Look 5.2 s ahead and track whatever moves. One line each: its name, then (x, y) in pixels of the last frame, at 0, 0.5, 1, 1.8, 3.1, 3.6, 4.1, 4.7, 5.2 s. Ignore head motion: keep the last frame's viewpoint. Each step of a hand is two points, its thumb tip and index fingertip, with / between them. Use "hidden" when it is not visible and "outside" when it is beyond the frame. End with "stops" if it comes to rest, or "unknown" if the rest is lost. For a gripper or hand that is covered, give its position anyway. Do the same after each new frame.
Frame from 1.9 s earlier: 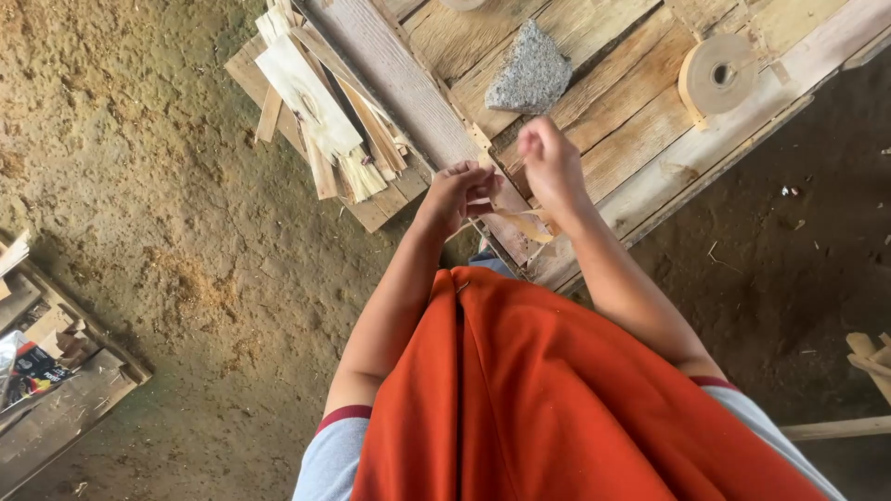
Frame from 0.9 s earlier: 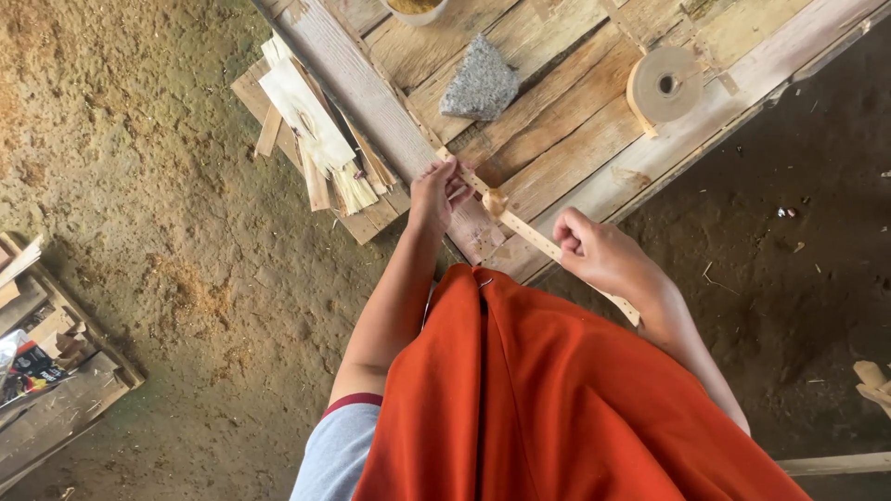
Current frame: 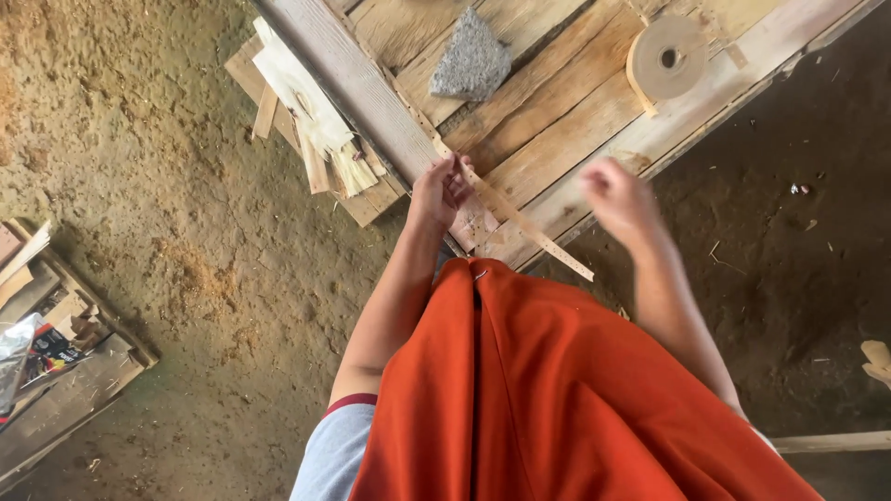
perforated brown paper tape strip: (512, 216) (487, 191) (481, 181) (461, 171) (460, 192) (458, 186) (464, 179) (473, 182) (475, 181)
left hand: (450, 157)/(454, 156) (459, 174)/(461, 158) (452, 166)/(460, 161) (449, 166)/(458, 165) (463, 146)/(463, 121) (446, 130)/(457, 111) (431, 157)/(430, 116) (443, 144)/(432, 115) (448, 144)/(432, 115)
right hand: (579, 185)/(580, 175) (489, 192)/(485, 176) (482, 178)/(481, 164) (454, 174)/(463, 165) (467, 202)/(469, 188) (468, 203)/(471, 188) (481, 197)/(483, 185) (490, 203)/(492, 192) (490, 204)/(491, 189)

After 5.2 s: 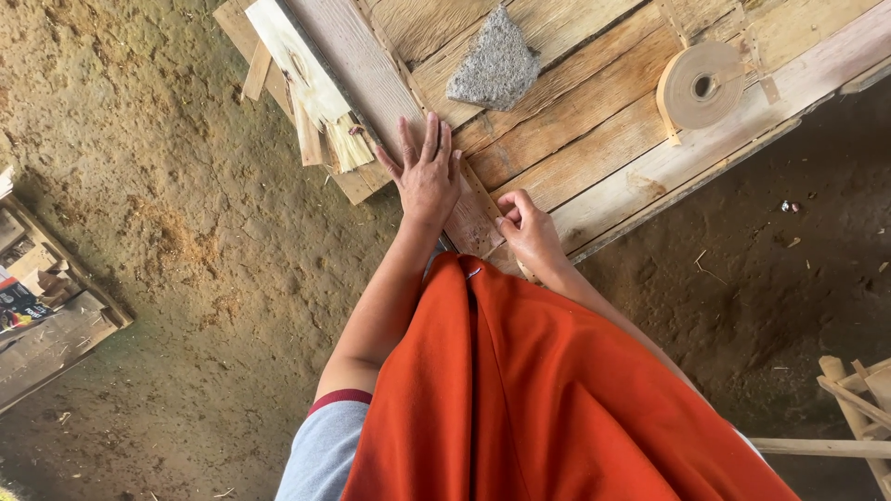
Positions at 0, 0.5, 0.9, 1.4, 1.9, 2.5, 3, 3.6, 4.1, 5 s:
perforated brown paper tape strip: (484, 198) (486, 200) (488, 208) (497, 213) (505, 227) (510, 230) (511, 229) (517, 240) (516, 243) hidden
left hand: (460, 155)/(446, 123) (475, 168)/(443, 123) (480, 185)/(468, 151) (494, 198)/(470, 149) (491, 194)/(469, 148) (500, 205)/(480, 166) (506, 225)/(497, 186) (522, 249)/(499, 187) (525, 255)/(497, 187) (474, 211)/(472, 171)
right hand: (499, 223)/(500, 206) (496, 223)/(499, 206) (497, 221)/(502, 204) (502, 226)/(508, 212) (518, 246)/(530, 235) (521, 242)/(531, 238) (518, 241)/(530, 235) (522, 248)/(535, 241) (528, 259)/(530, 248) (490, 202)/(512, 177)

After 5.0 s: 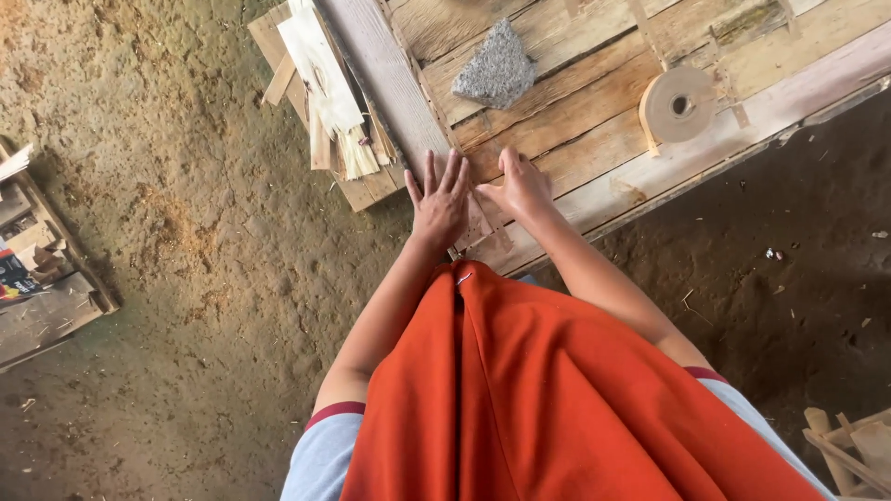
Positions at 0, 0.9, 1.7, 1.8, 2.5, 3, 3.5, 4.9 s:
left hand: (464, 198)/(466, 161) (458, 148)/(445, 115) (404, 18)/outside (405, 23)/outside (403, 21)/outside (384, 35)/outside (381, 61)/(350, 28) (402, 126)/(390, 86)
right hand: (480, 192)/(503, 171) (468, 164)/(474, 141) outside outside outside outside outside (392, 105)/(385, 73)

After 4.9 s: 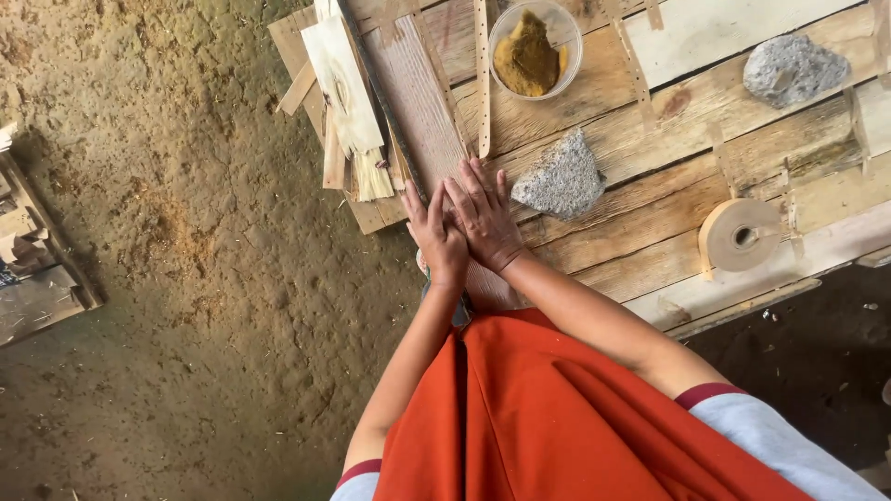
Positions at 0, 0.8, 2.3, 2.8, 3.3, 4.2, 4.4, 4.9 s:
perforated brown paper tape strip: (483, 77) (492, 108) (602, 192) (605, 194) (611, 238) (625, 333) (645, 298) (544, 149)
left hand: (448, 218)/(444, 182) (449, 225)/(448, 187) (553, 247)/(526, 217) (560, 269)/(544, 235) (593, 311)/(582, 271) (631, 338)/(610, 296) (623, 322)/(628, 286) (520, 221)/(521, 208)
right hand: (445, 207)/(444, 177) (467, 219)/(457, 194) (596, 278)/(597, 257) (584, 283)/(581, 264) (648, 296)/(652, 279) (685, 352)/(676, 324) (678, 330)/(682, 296) (564, 72)/(576, 72)

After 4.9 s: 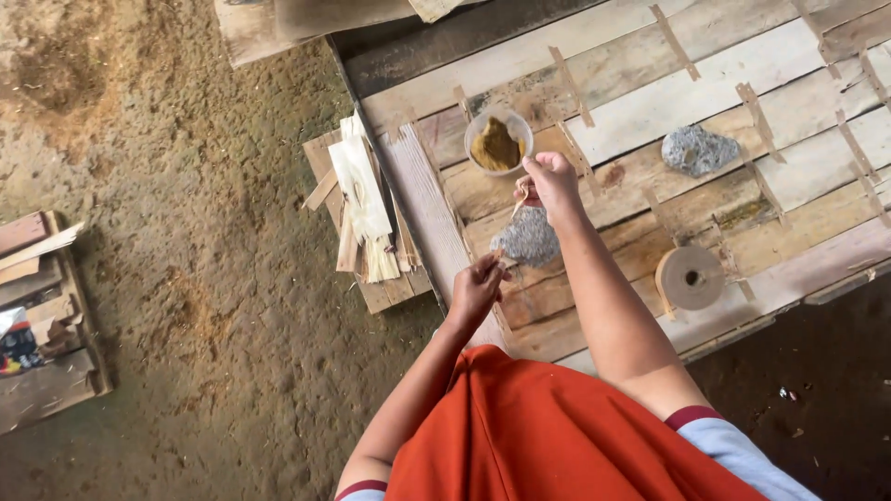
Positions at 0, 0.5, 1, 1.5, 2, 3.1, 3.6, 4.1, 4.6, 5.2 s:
perforated brown paper tape strip: (517, 210) (528, 211) (609, 327) (610, 325) (591, 306) (563, 325) (520, 316) (563, 348) (524, 377) (517, 357)
clear plastic cup with yellow-brown sponge: (498, 142) (502, 153) (569, 308) stops
left hand: (501, 266)/(503, 258) (489, 245)/(495, 228) (574, 376)/(577, 367) (600, 368)/(595, 353) (555, 349)/(567, 357) (568, 332)/(577, 348) (567, 377)/(574, 354) (600, 416)/(577, 378) (500, 332)/(505, 325) (496, 325)/(497, 323)
right hand: (525, 155)/(536, 156) (529, 174)/(527, 184) (597, 303)/(601, 311) (660, 270)/(659, 259) (633, 270)/(638, 249) (584, 352)/(562, 309) (567, 348)/(552, 321) (554, 343)/(537, 342) (529, 387)/(527, 399) (521, 387)/(516, 395)

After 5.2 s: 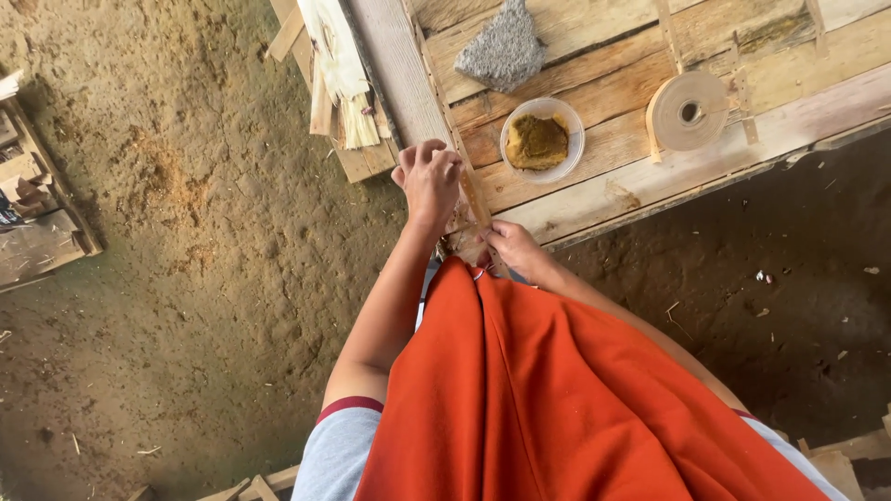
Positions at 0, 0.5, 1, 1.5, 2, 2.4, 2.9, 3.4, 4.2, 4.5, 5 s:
perforated brown paper tape strip: (476, 203) (473, 204) (471, 206) (478, 219) (478, 226) (482, 241) (487, 245) (492, 258) (498, 277) (504, 272) (516, 262)
left hand: (456, 167)/(456, 164) (461, 170)/(453, 163) (443, 156)/(444, 150) (471, 197)/(466, 166) (474, 203)/(464, 166) (479, 217)/(465, 166) (482, 226)/(464, 167) (487, 234)/(463, 168) (486, 235)/(465, 168) (486, 235)/(466, 168) (488, 233)/(471, 160)
right hand: (478, 234)/(473, 243) (479, 229)/(475, 241) (477, 230)/(474, 241) (480, 230)/(480, 242) (477, 229)/(478, 247) (480, 227)/(483, 246) (488, 229)/(489, 241) (483, 239)/(481, 253) (489, 235)/(491, 246) (486, 239)/(495, 244) (489, 226)/(484, 231)

